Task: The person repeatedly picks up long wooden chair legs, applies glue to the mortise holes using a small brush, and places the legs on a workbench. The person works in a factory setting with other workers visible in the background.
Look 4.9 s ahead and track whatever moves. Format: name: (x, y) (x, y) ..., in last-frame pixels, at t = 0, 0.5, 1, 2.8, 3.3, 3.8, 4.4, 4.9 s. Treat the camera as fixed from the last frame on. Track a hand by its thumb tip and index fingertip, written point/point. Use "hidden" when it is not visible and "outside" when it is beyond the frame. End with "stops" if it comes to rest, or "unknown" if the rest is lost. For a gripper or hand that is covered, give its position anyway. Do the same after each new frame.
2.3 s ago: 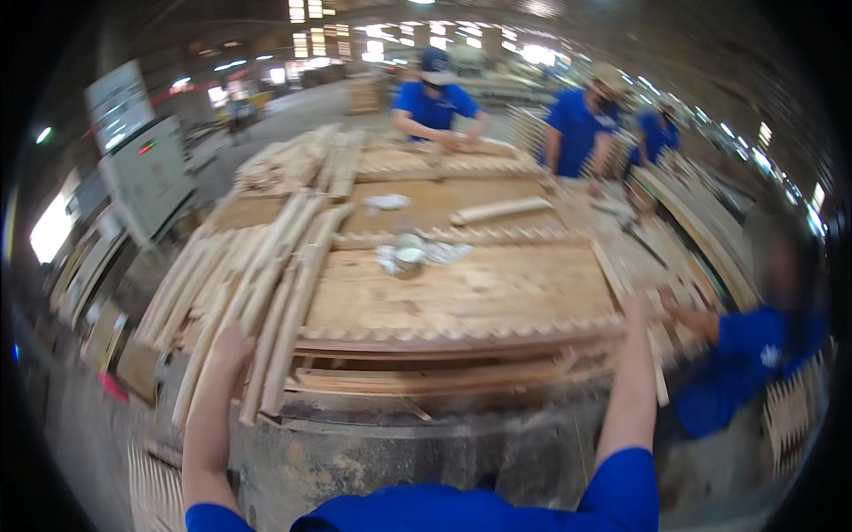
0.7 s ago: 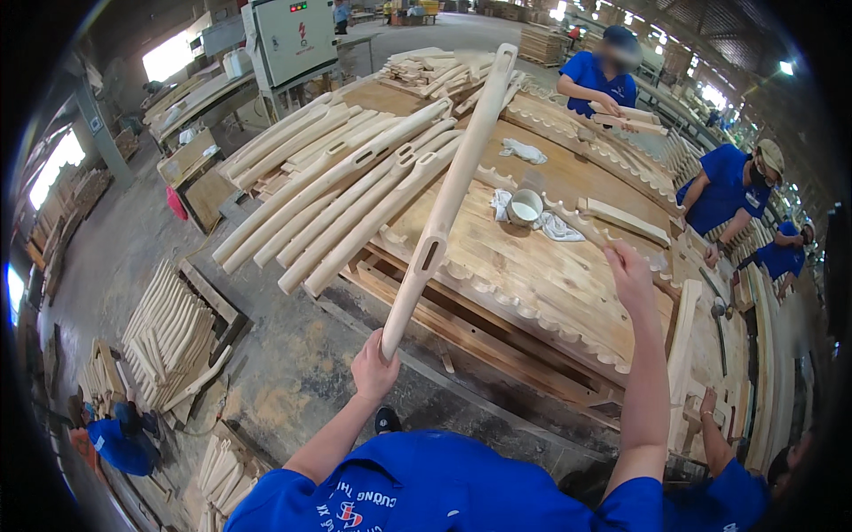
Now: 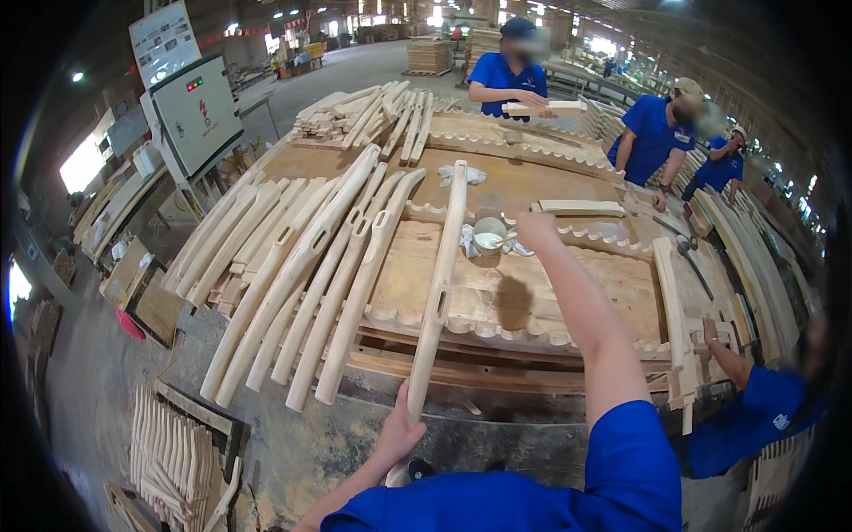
thin glue brush: (511, 237) (526, 243) (508, 244) (472, 273) (476, 271) (445, 251) (435, 282) (442, 257)
left hand: (421, 426)/(403, 381) (444, 402)/(418, 367) (444, 398)/(417, 372) (441, 391)/(423, 368) (443, 391)/(425, 367) stops
right hand: (521, 230)/(523, 228) (534, 249)/(538, 249) (521, 247)/(523, 248) (481, 276)/(488, 278) (488, 277)/(495, 278) (461, 252)/(462, 247) (448, 268)/(450, 264) (449, 255)/(454, 255)

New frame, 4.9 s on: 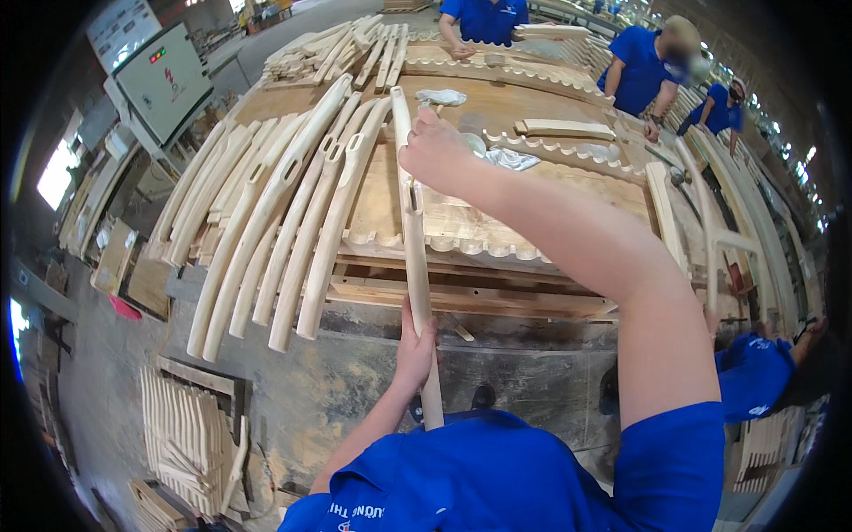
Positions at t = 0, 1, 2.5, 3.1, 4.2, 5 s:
long curved wooden chair leg: (413, 233) (405, 232) (368, 191) (371, 212) (404, 218) (404, 224)
thin glue brush: (411, 173) (440, 210) (549, 156) (529, 155) (496, 168) (482, 146)
left hand: (434, 319)/(405, 299) (421, 327)/(398, 302) (335, 303)/(334, 248) (348, 318)/(330, 263) (413, 341)/(409, 308) (416, 329)/(414, 317)
right hand: (419, 170)/(424, 170) (457, 208)/(462, 208) (553, 184)/(545, 183) (526, 164)/(520, 171) (502, 172)/(501, 177) (499, 139)/(500, 141)

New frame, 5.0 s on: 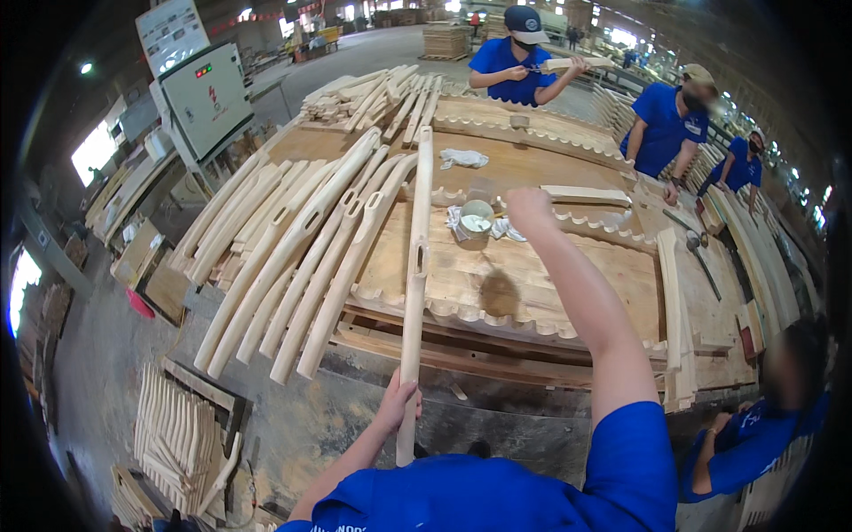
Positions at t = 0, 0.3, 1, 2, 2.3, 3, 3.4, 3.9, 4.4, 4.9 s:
long curved wooden chair leg: (417, 282) (419, 277) (416, 280) (414, 289) (416, 288) (413, 294) (410, 298) (405, 294) (416, 292) (594, 316)
thin glue brush: (501, 214) (507, 222) (509, 233) (464, 256) (465, 250) (468, 272) (439, 249) (426, 240) (571, 321) (683, 391)
left hand: (413, 382)/(415, 370) (416, 381)/(417, 370) (417, 380)/(419, 372) (418, 378)/(420, 367) (417, 378)/(419, 372) (420, 378)/(421, 373) (424, 379)/(419, 359) (430, 377)/(416, 351) (432, 386)/(420, 354) (576, 396)/(569, 375)
right hand: (517, 208)/(519, 209) (518, 229)/(522, 230) (518, 236)/(523, 238) (477, 259)/(482, 260) (480, 258)/(484, 259) (483, 273)/(491, 275) (456, 236)/(456, 235) (437, 230)/(443, 231) (449, 207)/(448, 203) (676, 404)/(671, 408)

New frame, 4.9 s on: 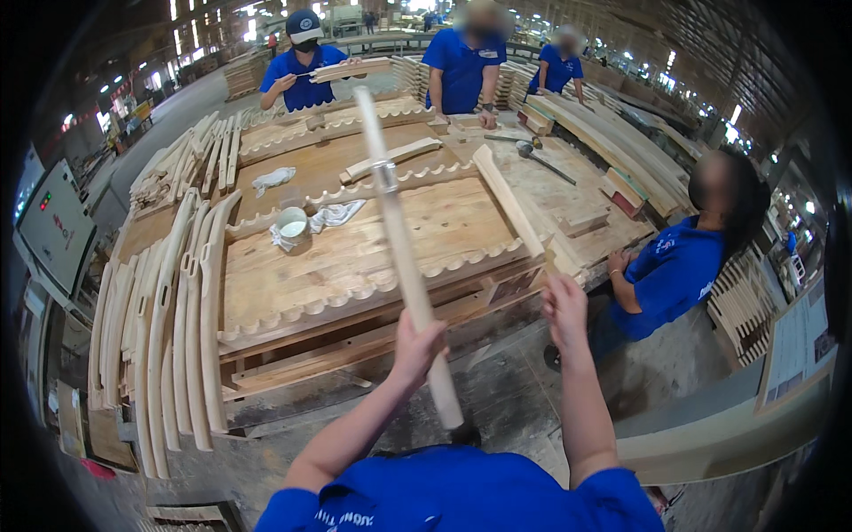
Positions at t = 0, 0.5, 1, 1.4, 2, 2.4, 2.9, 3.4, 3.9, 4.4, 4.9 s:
long curved wooden chair leg: (401, 246) (500, 224) (501, 219) (501, 219) (501, 219) (501, 219) (501, 219) hidden hidden hidden hidden
long curved wooden chair leg: (150, 328) (150, 328) (150, 328) (159, 331) (236, 306) (264, 307) (238, 293) (243, 304) (263, 312) stops
thin glue brush: (551, 266) (666, 312) (570, 237) (393, 248) (318, 229) (264, 261) (306, 191) (317, 210) (326, 225) (326, 213) (305, 234)
left hand: (445, 324)/(430, 311) (526, 253)/(531, 269) (209, 321)/(186, 314) (172, 374)/(153, 374) (273, 398)/(258, 388) (311, 394)/(292, 385) (278, 388)/(246, 366) (263, 381)/(232, 349) (291, 359)/(301, 357) (309, 361)/(302, 358) (307, 365)/(305, 362)
right hand: (552, 280)/(549, 286) (665, 332)/(659, 336) (579, 249)/(576, 255) (399, 259)/(397, 255) (300, 243)/(299, 242) (254, 278)/(258, 277) (301, 208)/(308, 209) (308, 198)/(309, 197) (333, 225)/(336, 229) (337, 216)/(340, 211) (309, 232)/(309, 239)

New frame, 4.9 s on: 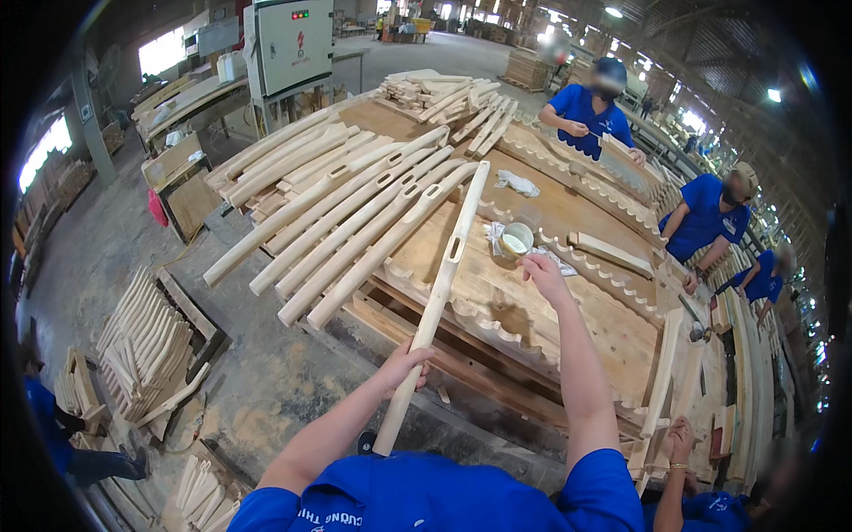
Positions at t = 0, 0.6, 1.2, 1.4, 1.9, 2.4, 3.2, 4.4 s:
long curved wooden chair leg: (441, 289) (441, 289) (441, 287) (442, 287) (440, 287) (445, 295) (444, 291) (660, 377)
thin glue brush: (520, 258) (489, 248) (493, 248) (492, 253) (494, 258) (467, 241) (467, 231) outside
left hand: (432, 352)/(429, 346) (431, 351)/(429, 347) (430, 353)/(427, 346) (430, 353)/(427, 347) (430, 352)/(426, 347) (438, 352)/(428, 328) (434, 356)/(426, 326) (653, 393)/(644, 382)
right hand: (525, 260)/(519, 264) (505, 253)/(508, 254) (504, 255)/(506, 255) (503, 260)/(506, 261) (508, 265)/(512, 265) (477, 238)/(477, 236) (478, 219)/(479, 219) outside

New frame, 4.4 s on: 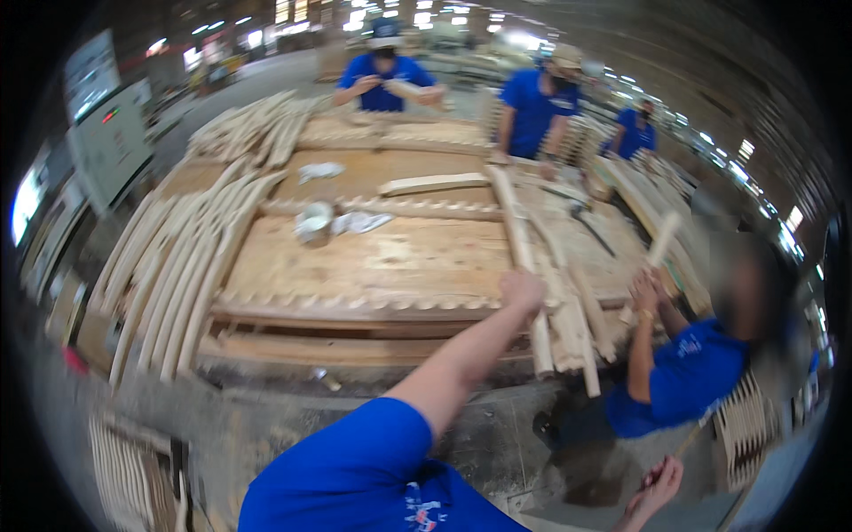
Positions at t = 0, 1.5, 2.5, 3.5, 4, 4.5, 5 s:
thin glue brush: (682, 450) (338, 225) (330, 226) (312, 236) (307, 231) (303, 244) (307, 232)
short wooden leg with end mortise: hidden (119, 242) (265, 300) (284, 328) stops
left hand: (526, 277)/(513, 272) (116, 289)/(106, 283) (288, 385)/(260, 360) (306, 396)/(283, 368) stops
right hand: (673, 455)/(669, 455) (346, 223)/(352, 221) (342, 231)/(345, 228) (319, 236)/(331, 244) (313, 232)/(325, 230) (313, 245)/(323, 244) (315, 233)/(327, 235)

